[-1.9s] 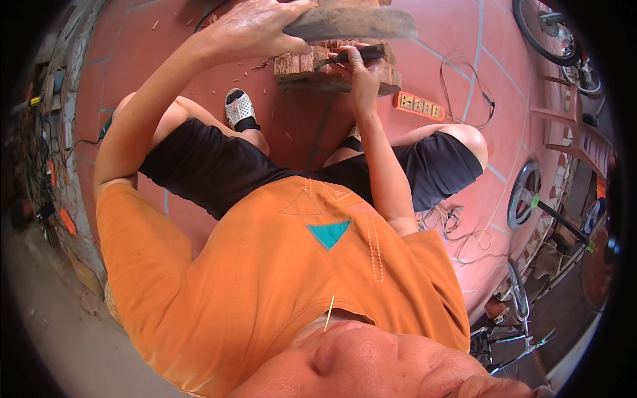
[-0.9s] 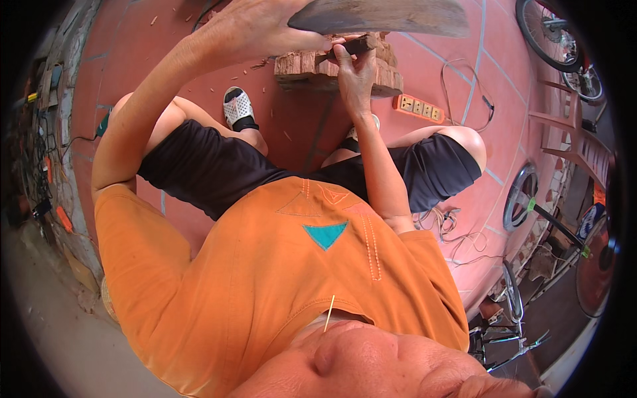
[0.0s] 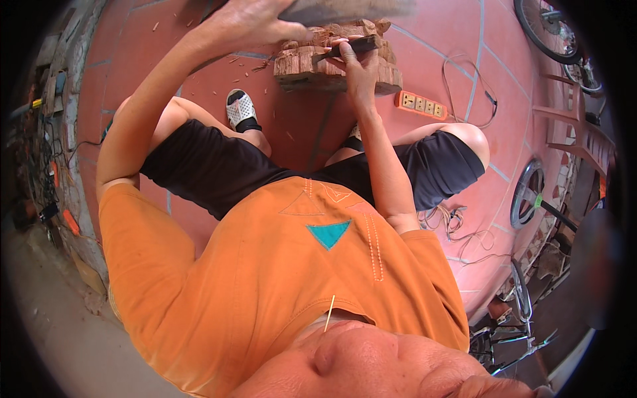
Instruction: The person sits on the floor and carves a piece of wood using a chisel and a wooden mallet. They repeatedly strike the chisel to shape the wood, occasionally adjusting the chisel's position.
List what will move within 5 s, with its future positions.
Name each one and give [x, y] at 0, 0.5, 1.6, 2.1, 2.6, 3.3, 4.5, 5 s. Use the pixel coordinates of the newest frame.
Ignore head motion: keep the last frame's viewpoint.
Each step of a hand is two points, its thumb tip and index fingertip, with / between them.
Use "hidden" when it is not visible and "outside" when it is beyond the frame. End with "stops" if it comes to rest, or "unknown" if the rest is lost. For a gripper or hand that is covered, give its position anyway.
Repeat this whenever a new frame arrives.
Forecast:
long flat wooden mallet: [297, 12] [198, 30] [193, 32] [184, 43] [179, 47] [185, 29] [199, 21] [198, 26]
dark-handled chisel: [347, 49] [342, 49] [342, 35] [327, 29] [328, 82] [274, 86] [308, 94] [312, 98]
left hand: [300, 36]/[288, 5] outside outside outside outside outside outside outside
right hand: [341, 42]/[346, 38] [336, 44]/[342, 39] [324, 43]/[335, 38] [319, 36]/[330, 33] [316, 82]/[309, 52] [267, 92]/[257, 67] [301, 96]/[294, 66] [310, 96]/[304, 67]

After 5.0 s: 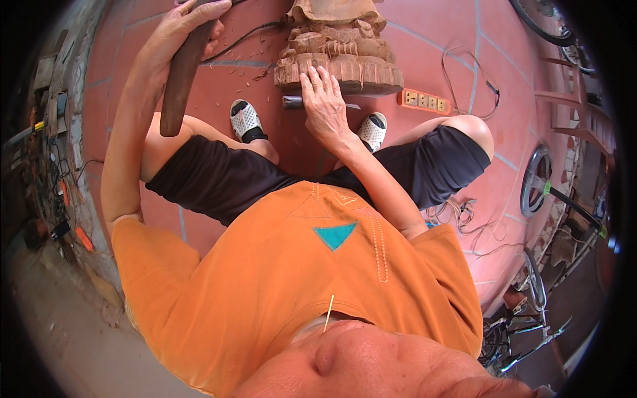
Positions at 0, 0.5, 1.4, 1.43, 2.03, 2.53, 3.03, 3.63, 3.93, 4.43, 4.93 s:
long flat wooden mallet: [196, 42] [199, 44] [275, 20] [277, 21] [315, 37] [316, 38] [324, 17] [314, 31] [323, 13] [312, 20] [311, 17]
dark-handled chisel: [317, 102] [363, 59] [351, 53] [351, 53] [350, 53] [337, 56] [344, 47] [333, 51] [342, 45] stops
left hand: [228, 2]/[226, 2] outside [299, 44]/[298, 7] [301, 46]/[299, 9] [319, 60]/[313, 24] [318, 52]/[327, 17] [333, 42]/outside [316, 48]/[326, 7] [339, 40]/outside [319, 49]/[326, 4] [322, 49]/outside
right hand: [314, 101]/[306, 72] [371, 46]/[366, 44] [344, 50]/[352, 42] [344, 50]/[352, 41] [337, 45]/[347, 36] [333, 45]/[341, 37] [336, 45]/[343, 37] [325, 47]/[335, 40] [330, 45]/[339, 39] [324, 46]/[333, 37] [325, 46]/[337, 39]

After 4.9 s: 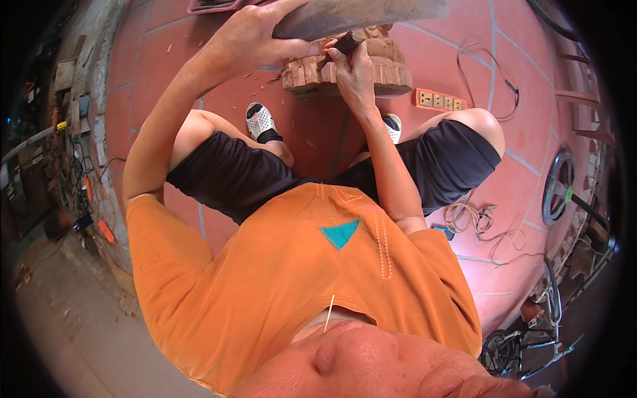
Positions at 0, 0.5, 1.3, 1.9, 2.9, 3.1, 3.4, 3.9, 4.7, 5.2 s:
long flat wooden mallet: [297, 23] [296, 36] [300, 35] [307, 20] [307, 40] [322, 15] [316, 22] [322, 15] [278, 12] [289, 21]
dark-handled chisel: [341, 48] [340, 51] [341, 50] [343, 46] [337, 55] [344, 47] [338, 49] [341, 44] [312, 45] [347, 51]
left hand: [310, 52]/[319, 2] [302, 59]/[309, 16] [306, 57]/[315, 15] [320, 50]/[327, 2] [301, 57]/[317, 16] [328, 38]/outside [315, 42]/[318, 5] [322, 34]/outside [301, 33]/outside [314, 47]/outside
right hand: [327, 49]/[337, 41] [327, 50]/[340, 40] [330, 47]/[342, 35] [331, 45]/[343, 35] [335, 46]/[345, 39] [334, 43]/[343, 39] [325, 45]/[338, 42] [325, 42]/[338, 40] [307, 52]/[320, 40] [335, 50]/[342, 43]

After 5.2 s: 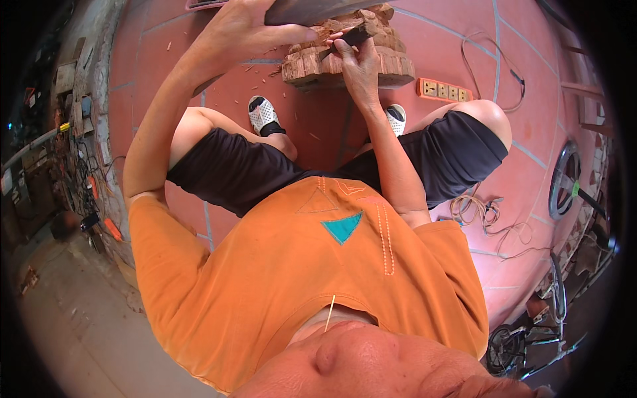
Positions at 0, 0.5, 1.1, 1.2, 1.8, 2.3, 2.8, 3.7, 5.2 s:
long flat wooden mallet: [282, 12] [306, 0] [322, 10] [307, 22] [302, 16] [254, 16] [272, 18] [308, 35] [270, 15]
dark-handled chisel: [346, 41] [345, 36] [339, 36] [334, 41] [337, 38] [360, 45] [346, 47] [336, 53] [345, 46]
left hand: [308, 37]/outside [339, 21]/outside [329, 37]/outside [310, 45]/[309, 7] [304, 44]/outside [281, 27]/outside [297, 39]/outside [307, 51]/[326, 11] [292, 38]/outside
right hand: [334, 40]/[340, 33] [331, 36]/[338, 33] [328, 35]/[336, 32] [327, 35]/[337, 30] [321, 43]/[330, 32] [353, 44]/[357, 34] [334, 48]/[343, 40] [338, 44]/[343, 37] [334, 48]/[342, 40]

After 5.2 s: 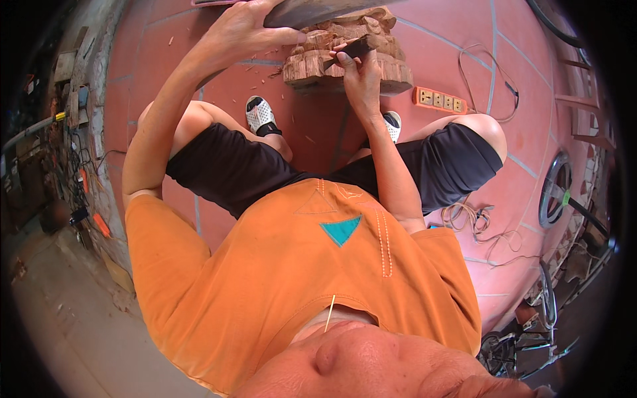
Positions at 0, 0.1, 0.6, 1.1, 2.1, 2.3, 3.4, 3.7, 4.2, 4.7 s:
long flat wooden mallet: [282, 15] [284, 16] [307, 32] [307, 30] [308, 48] [301, 29] [306, 33] [304, 39] [290, 22] [303, 22]
dark-handled chisel: [348, 52] [347, 53] [344, 58] [350, 57] [341, 64] [349, 59] [344, 52] [342, 55] [352, 51] [349, 47]
left hand: [302, 39]/outside [305, 41]/outside [312, 55]/[327, 10] [325, 59]/[330, 7] [307, 61]/[330, 21] [308, 51]/[322, 5] [315, 52]/[324, 8] [311, 56]/[320, 13] [317, 45]/outside [313, 43]/outside

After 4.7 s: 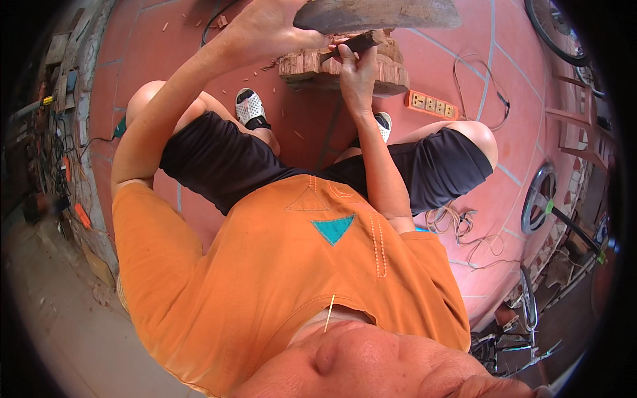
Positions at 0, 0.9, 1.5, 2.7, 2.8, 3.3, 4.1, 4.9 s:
long flat wooden mallet: [314, 15] [320, 30] [325, 18] [300, 14] [302, 14] [319, 17] [303, 11] [314, 13]
left hand: [321, 38]/outside [317, 45]/[346, 1] [336, 40]/outside [308, 32]/outside [312, 31]/outside [329, 38]/outside [311, 30]/outside [321, 30]/outside

